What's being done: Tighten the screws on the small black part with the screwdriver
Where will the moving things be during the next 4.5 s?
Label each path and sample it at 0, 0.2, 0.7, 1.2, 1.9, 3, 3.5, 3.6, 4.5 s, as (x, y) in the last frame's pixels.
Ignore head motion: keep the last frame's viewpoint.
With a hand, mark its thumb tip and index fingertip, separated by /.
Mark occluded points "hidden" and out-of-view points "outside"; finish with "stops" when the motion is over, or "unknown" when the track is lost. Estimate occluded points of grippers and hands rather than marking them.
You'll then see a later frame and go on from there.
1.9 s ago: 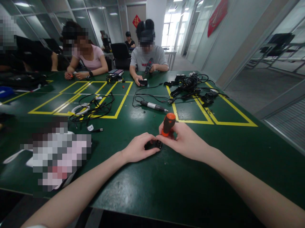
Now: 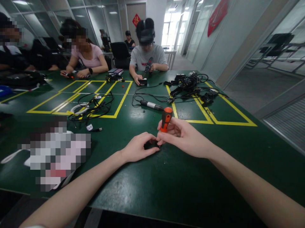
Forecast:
orange and black screwdriver: (165, 122) (168, 122) (169, 120) (172, 126) (181, 132) (185, 130) (185, 129) (184, 129) (189, 131)
small black part: (152, 144) (154, 144) (154, 144) (154, 145) (156, 149) stops
left hand: (159, 149)/(156, 145) (158, 150)/(157, 145) (159, 150)/(157, 144) (159, 151)/(154, 146) (162, 156)/(157, 150) stops
right hand: (155, 137)/(158, 131) (156, 132)/(159, 135) (162, 134)/(160, 102) (172, 117)/(165, 118) (182, 120)/(182, 133) (184, 116)/(185, 133) (187, 117)/(186, 129) (182, 116)/(184, 130) (194, 116)/(189, 132)

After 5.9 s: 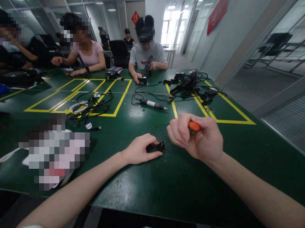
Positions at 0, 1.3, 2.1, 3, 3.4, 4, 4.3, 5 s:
orange and black screwdriver: (190, 129) (188, 130) (187, 128) (183, 126) (191, 127) (190, 130) (187, 131) (189, 129)
left hand: (162, 154)/(156, 150) (162, 154)/(156, 150) (162, 154)/(156, 149) (161, 155)/(156, 149) (161, 155)/(155, 149) (162, 154)/(156, 151) (162, 154)/(161, 146) (163, 155)/(164, 146)
right hand: (191, 114)/(190, 138) (194, 113)/(187, 129) (189, 111)/(186, 138) (188, 114)/(183, 124) (192, 107)/(187, 132) (189, 110)/(189, 139) (190, 118)/(187, 132) (188, 120)/(186, 138)

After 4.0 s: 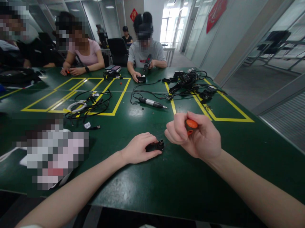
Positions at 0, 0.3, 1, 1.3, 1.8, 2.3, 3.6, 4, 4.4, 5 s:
orange and black screwdriver: (189, 128) (185, 129) (187, 127) (187, 132) (183, 130) (179, 133) (176, 126) (177, 127) (179, 128) (181, 128)
left hand: (162, 153)/(155, 149) (162, 153)/(160, 145) (162, 154)/(163, 144) (163, 153)/(161, 146) (162, 153)/(161, 146) (162, 153)/(163, 146) (161, 154)/(161, 149) (161, 154)/(160, 149) (162, 154)/(162, 144) (162, 153)/(161, 147)
right hand: (187, 108)/(187, 137) (188, 116)/(185, 130) (187, 117)/(184, 136) (191, 119)/(184, 135) (185, 118)/(179, 138) (185, 119)/(177, 136) (165, 140)/(162, 135) (166, 143)/(162, 136) (165, 140)/(164, 138) (164, 141)/(164, 138)

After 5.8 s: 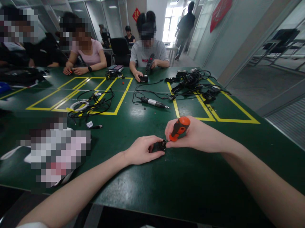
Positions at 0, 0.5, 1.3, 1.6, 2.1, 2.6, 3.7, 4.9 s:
orange and black screwdriver: (178, 130) (177, 128) (170, 122) (167, 118) (169, 123) (167, 119) (170, 124) (163, 120)
small black part: (158, 146) (156, 145) (155, 141) (154, 140) (153, 140) (153, 141) (153, 141) (153, 138)
left hand: (164, 154)/(164, 146) (164, 154)/(163, 147) (161, 148)/(160, 139) (160, 147)/(159, 138) (159, 147)/(158, 140) (158, 147)/(158, 141) (158, 147)/(158, 141) (160, 143)/(157, 137)
right hand: (163, 147)/(172, 142) (164, 146)/(167, 140) (161, 142)/(163, 135) (161, 137)/(157, 122) (158, 143)/(162, 135) (159, 140)/(158, 126) (158, 142)/(161, 138) (158, 139)/(160, 133)

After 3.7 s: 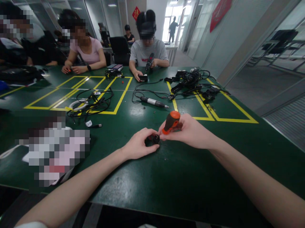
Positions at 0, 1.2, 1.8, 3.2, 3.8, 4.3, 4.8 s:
orange and black screwdriver: (170, 124) (163, 119) (168, 118) (175, 116) (168, 117) (163, 118) (159, 123)
right hand: (158, 141)/(161, 137) (157, 138)/(159, 132) (160, 135)/(161, 133) (158, 131)/(166, 125) (158, 129)/(156, 129) (156, 132)/(153, 123) (151, 136)/(155, 133)

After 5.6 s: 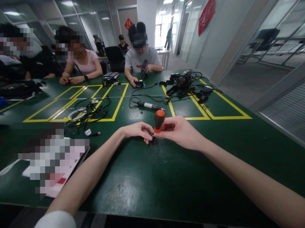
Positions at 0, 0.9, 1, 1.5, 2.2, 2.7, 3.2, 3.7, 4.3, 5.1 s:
orange and black screwdriver: (159, 122) (166, 119) (166, 121) (163, 116) (155, 124) (164, 121) (164, 122) (166, 122) (167, 120) (165, 121)
right hand: (151, 138)/(154, 135) (156, 132)/(153, 127) (157, 132)/(152, 125) (152, 130)/(156, 126) (152, 133)/(154, 133) (156, 129)/(157, 131) (159, 130)/(157, 133) (159, 130)/(158, 133) (161, 129)/(160, 133) (158, 132)/(161, 132)

